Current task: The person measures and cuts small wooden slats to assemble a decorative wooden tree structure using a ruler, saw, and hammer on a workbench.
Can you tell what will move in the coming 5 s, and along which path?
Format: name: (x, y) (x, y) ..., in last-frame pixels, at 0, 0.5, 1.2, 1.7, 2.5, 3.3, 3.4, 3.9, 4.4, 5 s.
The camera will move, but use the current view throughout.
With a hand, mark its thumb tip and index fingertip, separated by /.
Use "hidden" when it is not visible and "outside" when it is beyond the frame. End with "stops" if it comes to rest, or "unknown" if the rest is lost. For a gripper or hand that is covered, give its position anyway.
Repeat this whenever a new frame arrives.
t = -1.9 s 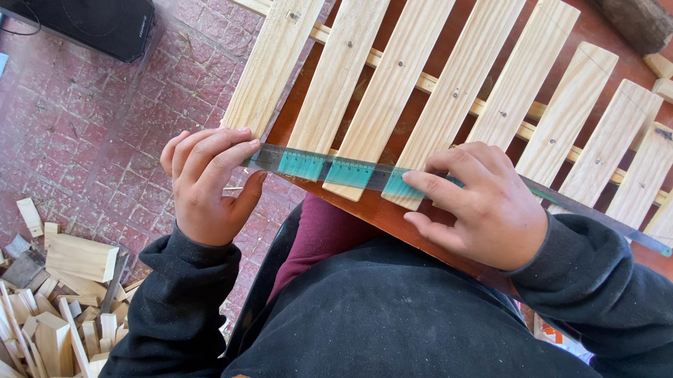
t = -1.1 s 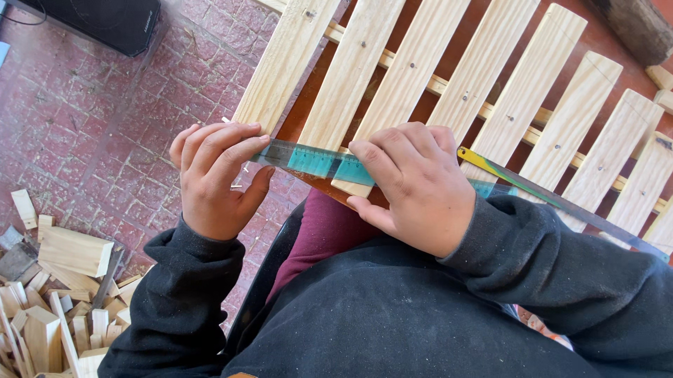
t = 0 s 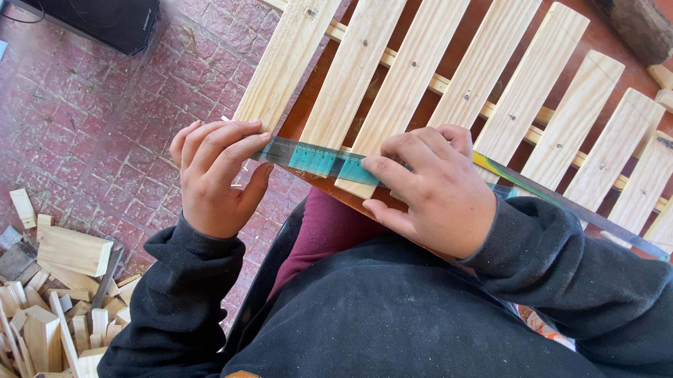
transparent green ruler: (383, 173) (382, 172) (381, 171) (377, 172) (363, 172) (358, 170) (358, 170) (364, 165) (366, 163) (355, 168)
left hand: (268, 156)/(267, 140) (269, 153)/(264, 135) (264, 152)/(262, 135) (259, 154)/(245, 132) (251, 149)/(235, 129) (249, 151)/(233, 128) (250, 149)/(233, 129) (307, 169)/(316, 173) (295, 161)/(309, 164) (281, 172)/(249, 139)
right hand: (362, 202)/(369, 167) (361, 199)/(367, 165) (359, 197)/(367, 166) (383, 184)/(378, 169) (368, 184)/(359, 173) (361, 181)/(355, 171) (362, 181)/(355, 169) (365, 182)/(362, 161) (368, 180)/(365, 160) (366, 181)/(361, 168)

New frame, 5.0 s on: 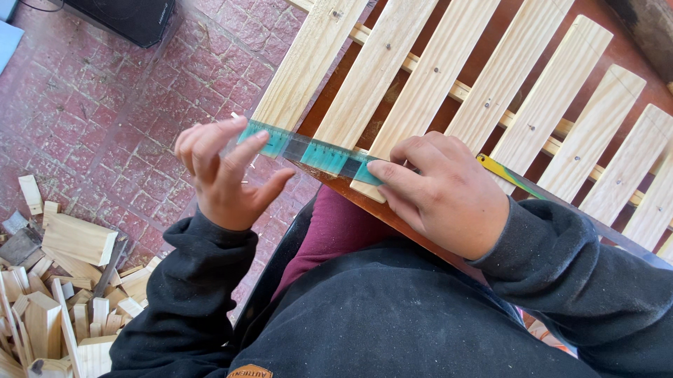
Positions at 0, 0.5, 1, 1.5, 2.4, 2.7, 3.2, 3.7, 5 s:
transparent green ruler: (370, 170) (370, 171) (370, 171) (370, 170) (369, 170) (369, 171) (367, 170) (378, 170) (612, 293)
left hand: (295, 171)/(266, 136) (258, 147)/(245, 123) (239, 141)/(244, 122) (239, 143)/(240, 125) (223, 139)/(249, 144) (243, 144)/(248, 145) (243, 142)/(247, 145) (218, 135)/(222, 118) (534, 312)/(566, 287)
right hand: (380, 184)/(375, 171) (377, 185)/(372, 170) (379, 185)/(371, 169) (378, 184)/(371, 169) (378, 183)/(370, 170) (378, 184)/(371, 169) (377, 182)/(369, 169) (408, 194)/(367, 154) (629, 323)/(643, 296)

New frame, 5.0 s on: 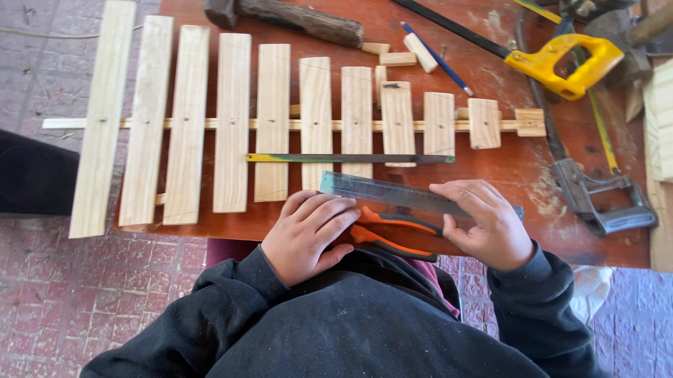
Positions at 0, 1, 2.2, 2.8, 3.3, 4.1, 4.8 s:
transparent green ruler: (421, 200) (458, 200) stops
orange-handled pliers: (373, 229) (380, 229) (376, 230) (376, 231) (372, 229) (459, 205) (494, 196)
left hand: (354, 244)/(358, 212) (371, 244)/(375, 209) (144, 234)/(154, 222) (146, 239)/(149, 228) (214, 242)/(222, 234) (331, 124)/(340, 104) (287, 24)/(325, 8)
right hand: (444, 214)/(431, 189) (394, 251)/(388, 215) (406, 250)/(397, 216) (404, 250)/(397, 215) (399, 249)/(393, 216) (465, 234)/(478, 200) (495, 226)/(508, 196)

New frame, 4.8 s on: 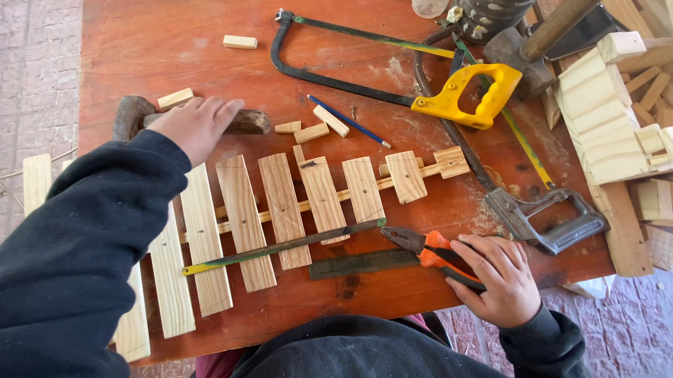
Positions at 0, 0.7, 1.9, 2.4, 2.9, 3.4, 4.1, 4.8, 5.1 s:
orange-handled pliers: (435, 252) (445, 249) (458, 257) (453, 259) (452, 263) (452, 251) (528, 195) (533, 190) (533, 190)
small sledge hammer with worn wooden handle: (187, 120) (165, 75) (192, 38) (192, 38) (196, 31) (262, 26) (268, 34) stops
loose yellow-green hacksaw blade: (286, 246) (286, 246) (286, 246) (286, 246) (286, 246) (286, 246) (286, 246) (380, 235) (503, 130)
small wooden block: (176, 99) hidden (196, 97) (211, 63) hidden hidden (259, 58) stops
left hand: (206, 126)/(238, 100) (206, 86)/(227, 61) (181, 103)/(194, 100) (219, 61)/(205, 23) (258, 51)/(240, 43) (304, 44)/(293, 16) (223, 337)/(245, 299) (262, 330)/(290, 319) (290, 311)/(307, 303)
right hand: (450, 275)/(453, 243) (460, 264)/(463, 239) (483, 278)/(476, 249) (476, 265)/(472, 247) (483, 270)/(472, 252) (461, 272)/(474, 247) (529, 226)/(546, 195) (405, 238)/(402, 234) (552, 220)/(551, 222)

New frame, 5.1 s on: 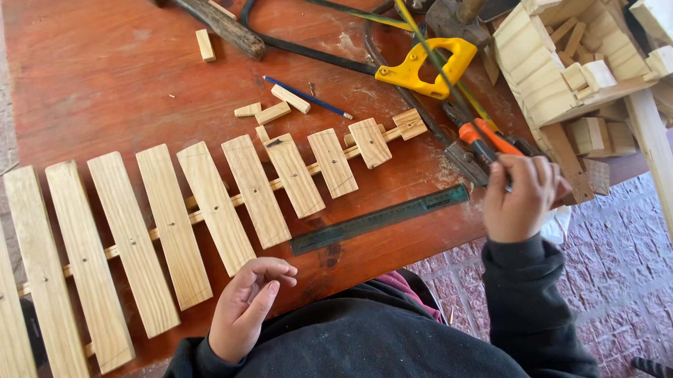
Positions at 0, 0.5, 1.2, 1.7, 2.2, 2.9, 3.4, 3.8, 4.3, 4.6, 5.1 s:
wooden slat tree: (172, 225) (175, 219) (194, 217) (194, 219) (190, 206) (168, 105) (176, 109) (156, 110) (151, 109) (148, 104) (145, 100)
loose yellow-green hacksaw blade: (447, 82) (398, 81) (391, 84) (401, 82) (410, 72) (423, 80) (422, 123) (420, 115) (419, 113) (424, 99) (429, 89)
blue pencil: (308, 98) (308, 98) (308, 98) (308, 98) (308, 98) (308, 98) (308, 98) (308, 98) (308, 98) (308, 98) (319, 63)
small pale wooden block: (89, 349) (89, 349) (89, 349) (89, 349) (89, 349) (89, 349) (89, 349) (97, 341) (141, 252) hidden hidden
small wooden block: (191, 203) (191, 203) (191, 203) (191, 203) (191, 203) (191, 203) (191, 203) (191, 203) (191, 203) (230, 175) hidden
thin wooden block: (263, 135) (263, 135) (263, 135) (263, 135) (263, 135) (263, 135) (263, 135) (263, 135) (263, 135) (263, 135) (309, 131)
left hand: (272, 283)/(288, 273) (195, 342)/(217, 336) outside/(66, 356) outside/(42, 368) outside/(15, 368) outside outside (112, 328)/(103, 298) (155, 249)/(151, 236) (221, 185)/(217, 156) (307, 108)/(302, 96)
right hand: (500, 161)/(500, 164) (400, 151)/(374, 118) (414, 150)/(378, 121) (410, 150)/(385, 120) (406, 137)/(387, 106) (393, 116)/(387, 88) (394, 131)/(351, 101) (390, 129)/(345, 96) (389, 114)/(343, 86) (393, 103)/(345, 75) (397, 92)/(344, 67)

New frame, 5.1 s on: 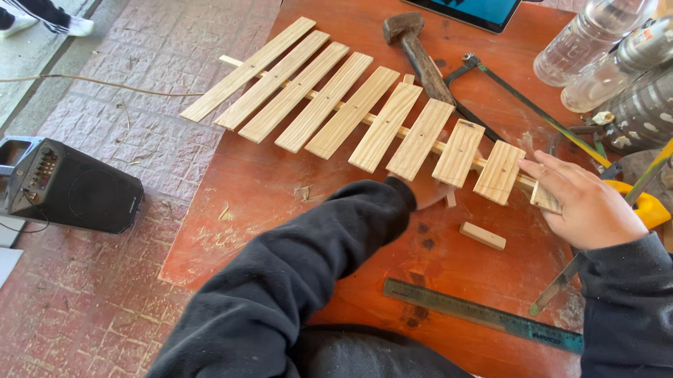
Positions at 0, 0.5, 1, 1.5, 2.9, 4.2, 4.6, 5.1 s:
wooden slat tree: (352, 109) (350, 110) (351, 109) (348, 109) (334, 105) (330, 132) (336, 134) (336, 134)
loose yellow-green hacksaw blade: (604, 228) (601, 225) (592, 232) (588, 232) (583, 285) stops
blue pencil: (497, 137) (532, 121) (541, 142) stops
thin wooden block: (451, 195) (512, 196) stops
left hand: (459, 176)/(459, 164) (521, 200)/(517, 151) (385, 181)/(370, 170) (391, 170)/(396, 151) (384, 160)/(386, 140) (298, 126)/(303, 125) (306, 125)/(306, 126) (301, 132)/(297, 126)
right hand: (557, 209)/(520, 162) (548, 210)/(516, 163) (533, 208)/(513, 170) (529, 209)/(507, 171) (554, 238)/(573, 206) (359, 292)/(381, 290) (361, 294)/(389, 292) (365, 297)/(379, 283)

